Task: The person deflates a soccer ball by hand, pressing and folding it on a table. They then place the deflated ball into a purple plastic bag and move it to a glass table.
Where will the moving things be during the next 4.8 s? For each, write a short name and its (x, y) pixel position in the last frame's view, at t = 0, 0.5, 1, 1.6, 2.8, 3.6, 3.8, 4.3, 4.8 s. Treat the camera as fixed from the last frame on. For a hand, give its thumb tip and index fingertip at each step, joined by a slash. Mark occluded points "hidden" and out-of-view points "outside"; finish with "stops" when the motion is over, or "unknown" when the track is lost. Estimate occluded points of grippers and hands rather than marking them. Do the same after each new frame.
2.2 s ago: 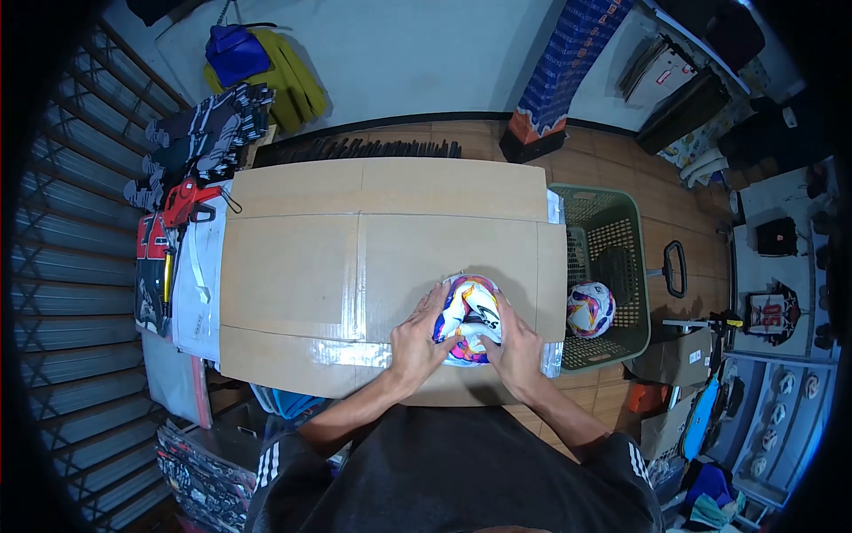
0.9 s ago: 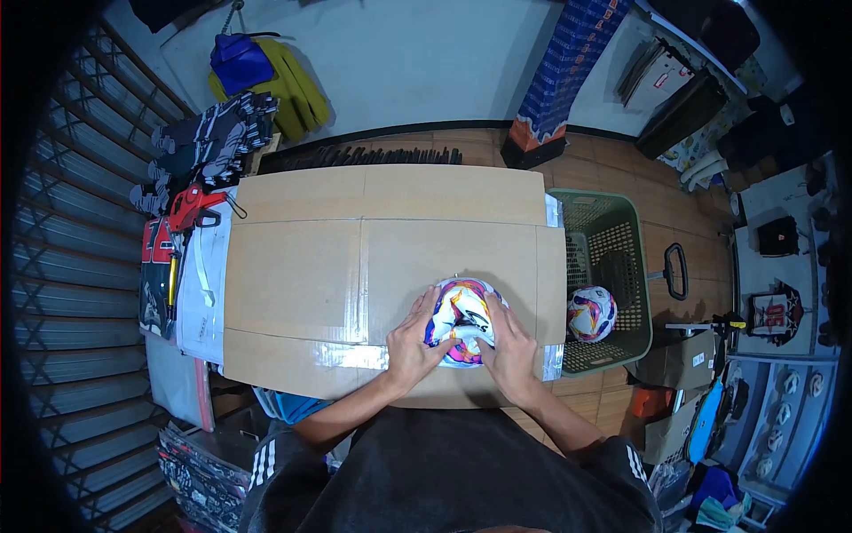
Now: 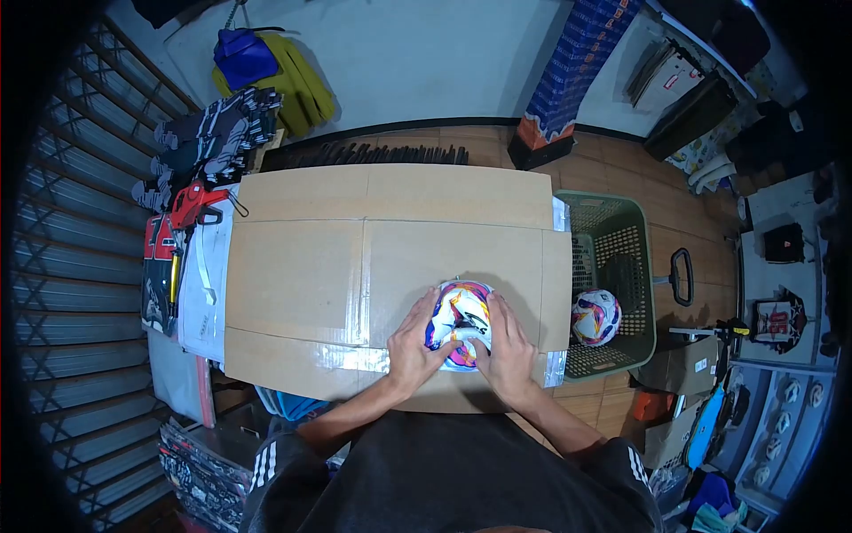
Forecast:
white multicolored soccer ball: (461, 324) (460, 324) (461, 325) (459, 326) (468, 349) (488, 369) (492, 374) (489, 390) (490, 385)
left hand: (458, 344)/(434, 290) (457, 342)/(433, 290) (456, 344)/(431, 291) (456, 343)/(427, 291) (460, 368)/(411, 302) (453, 384)/(426, 360) (463, 395)/(431, 368) (430, 386)/(435, 369) (433, 374)/(437, 365)
right hand: (480, 340)/(493, 296) (478, 338)/(492, 298) (478, 339)/(492, 299) (478, 338)/(492, 300) (488, 362)/(505, 288) (483, 410)/(489, 398) (490, 409)/(494, 398) (490, 397)/(497, 378) (493, 394)/(498, 376)

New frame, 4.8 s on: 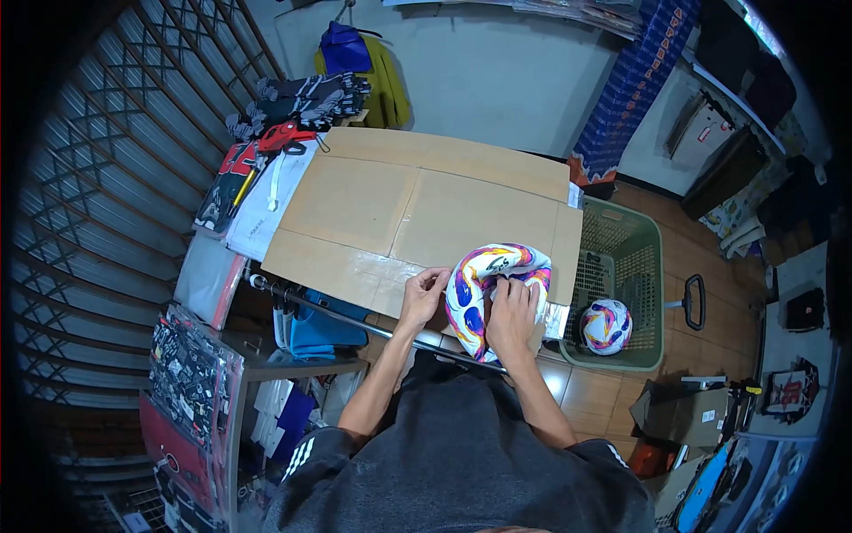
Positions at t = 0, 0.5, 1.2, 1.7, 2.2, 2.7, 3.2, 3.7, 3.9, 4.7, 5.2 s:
white multicolored soccer ball: (494, 290) (495, 289) (490, 274) (472, 252) (458, 233) stops
left hand: (447, 273)/(452, 272) (451, 265)/(446, 275) (442, 256)/(440, 265) (383, 222)/(387, 226) (284, 194)/(284, 195) (274, 191)/(272, 191) (281, 251)/(280, 251) (356, 412)/(354, 407) (358, 426)/(354, 423) (313, 410)/(316, 409) (312, 412)/(312, 410)
right hand: (495, 299)/(502, 281) (493, 297)/(504, 280) (486, 281)/(497, 265) (469, 257)/(475, 244) (455, 239)/(461, 225) (462, 246)/(463, 225) (454, 241)/(459, 225) (401, 292)/(399, 285) (361, 363)/(356, 358) (407, 437)/(408, 433) (396, 427)/(396, 423)

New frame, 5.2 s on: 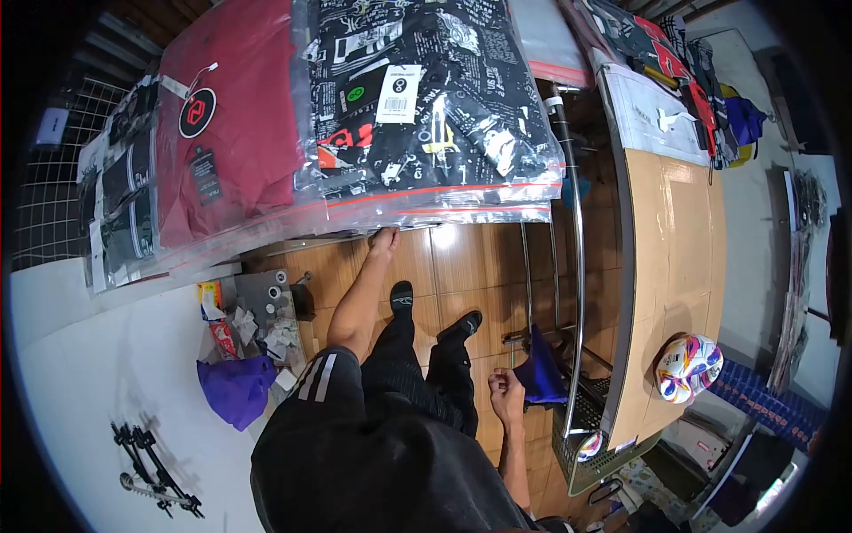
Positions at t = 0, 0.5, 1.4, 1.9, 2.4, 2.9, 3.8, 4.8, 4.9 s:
white multicolored soccer ball: (688, 368) (688, 368) (688, 368) (688, 368) (688, 368) (687, 382) (692, 386) (678, 397) (673, 393)
purple plastic bag: hidden (394, 254) (584, 380) (737, 342) (712, 293) (700, 282) (702, 283) (722, 322) (724, 329)
left hand: (391, 223)/(392, 222) (408, 295)/(407, 296) (487, 310)/(496, 306) (665, 339)/(671, 290) (669, 289)/(660, 274) (660, 338)/(650, 332) (667, 313)/(666, 305) (718, 351)/(716, 342) (719, 359)/(717, 351)
right hand: (495, 379)/(496, 373) (442, 285)/(438, 289) (630, 421)/(633, 407) (768, 378)/(785, 351) (738, 360)/(753, 364) (691, 414)/(707, 413) (676, 410)/(708, 421) (682, 432)/(697, 424) (680, 430)/(695, 417)

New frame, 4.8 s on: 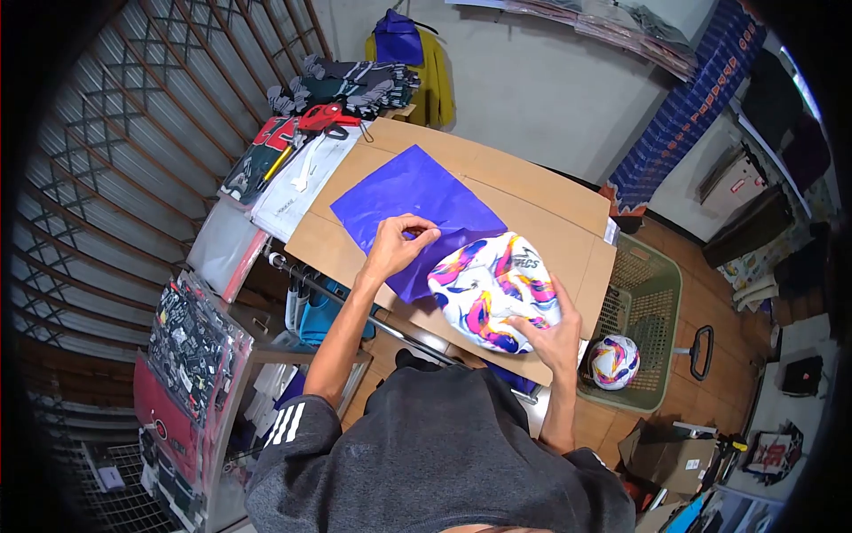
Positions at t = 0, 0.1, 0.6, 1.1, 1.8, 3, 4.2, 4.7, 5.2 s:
white multicolored soccer ball: (494, 293) (484, 299) (477, 301) (478, 290) (471, 290) (455, 276) hidden hidden hidden
purple plastic bag: (418, 213) (424, 213) (423, 210) (420, 211) (419, 210) (433, 206) (373, 208) (366, 211) (365, 222)
left hand: (436, 233)/(433, 230) (443, 235)/(440, 232) (452, 264)/(451, 260) (458, 260)/(455, 259) (459, 270)/(457, 265) (422, 287)/(413, 264) (372, 291)/(368, 283) (367, 295)/(364, 292) (374, 311)/(370, 303)
right hand: (513, 320)/(549, 276) (505, 324)/(536, 278) (486, 315)/(523, 274) (479, 302)/(521, 264) (466, 292)/(505, 265) (466, 270)/(460, 267) (402, 231)/(394, 238) (366, 224)/(361, 225) (356, 220)/(349, 220)

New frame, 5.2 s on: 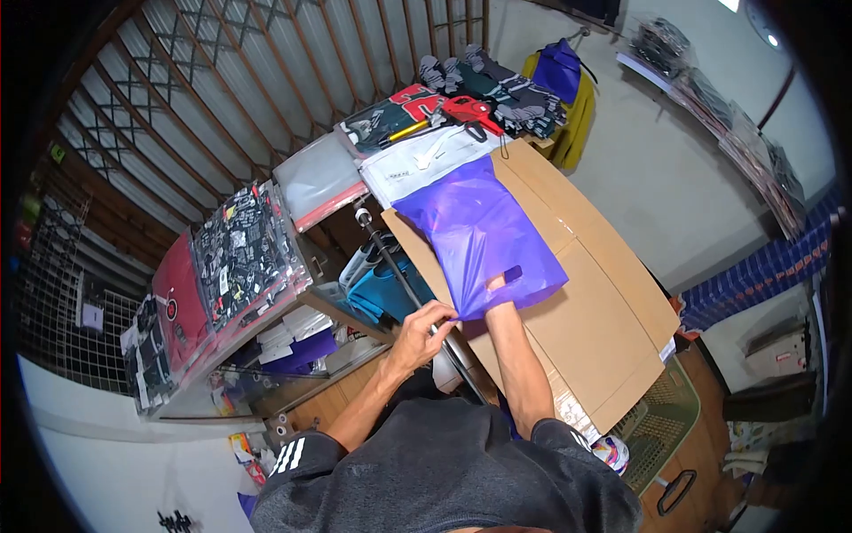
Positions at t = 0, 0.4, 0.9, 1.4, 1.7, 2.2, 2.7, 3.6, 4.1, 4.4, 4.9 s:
purple plastic bag: (481, 237) (451, 255) (335, 374) (293, 500) (289, 510) (264, 515) (276, 523) outside outside (331, 526) (314, 507)
left hand: (453, 324)/(453, 315) (456, 368)/(457, 361) (276, 395)/(282, 375) (261, 521)/(258, 503) outside/(277, 524) outside/(276, 524) outside outside outside outside (314, 520)/(316, 524)
right hand: (471, 229)/(463, 225) (466, 255)/(457, 250) (402, 376)/(395, 374) (324, 455)/(324, 455) (238, 493)/(226, 474) (251, 514)/(245, 498) (265, 525)/(266, 508) outside/(314, 521) (323, 528)/(323, 514) (333, 512)/(337, 498) (337, 482)/(341, 475)

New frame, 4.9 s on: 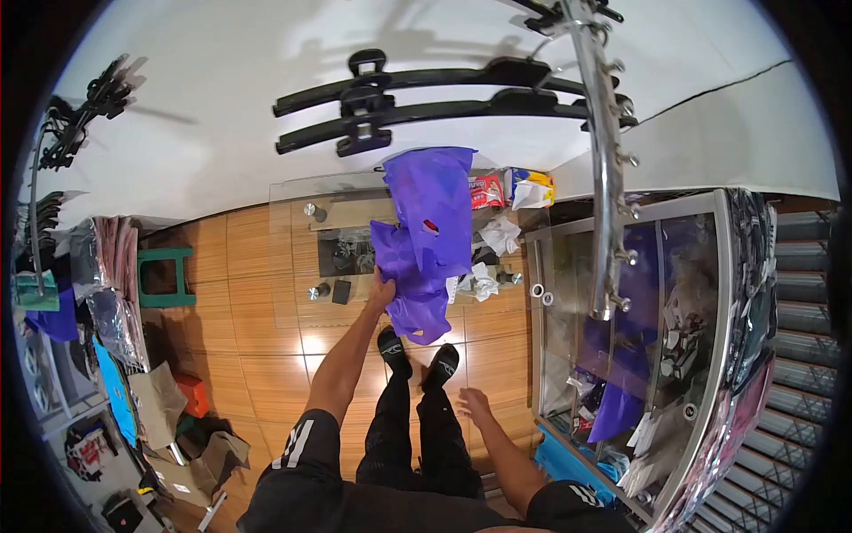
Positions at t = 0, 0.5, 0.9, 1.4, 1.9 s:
purple plastic bag: (414, 292) (424, 294) (423, 294) (434, 297) (448, 298)
small white square pad: (451, 288) (451, 288) (455, 287) (487, 293) (519, 277)
left hand: (390, 279)/(375, 263) (425, 281)/(387, 254) (421, 288)/(390, 253) (426, 296)/(397, 265) (441, 293)/(401, 280)
right hand: (461, 390)/(463, 388) (464, 332)/(466, 329) (452, 295)/(459, 294) (486, 299)/(490, 300) (499, 319)/(497, 318)

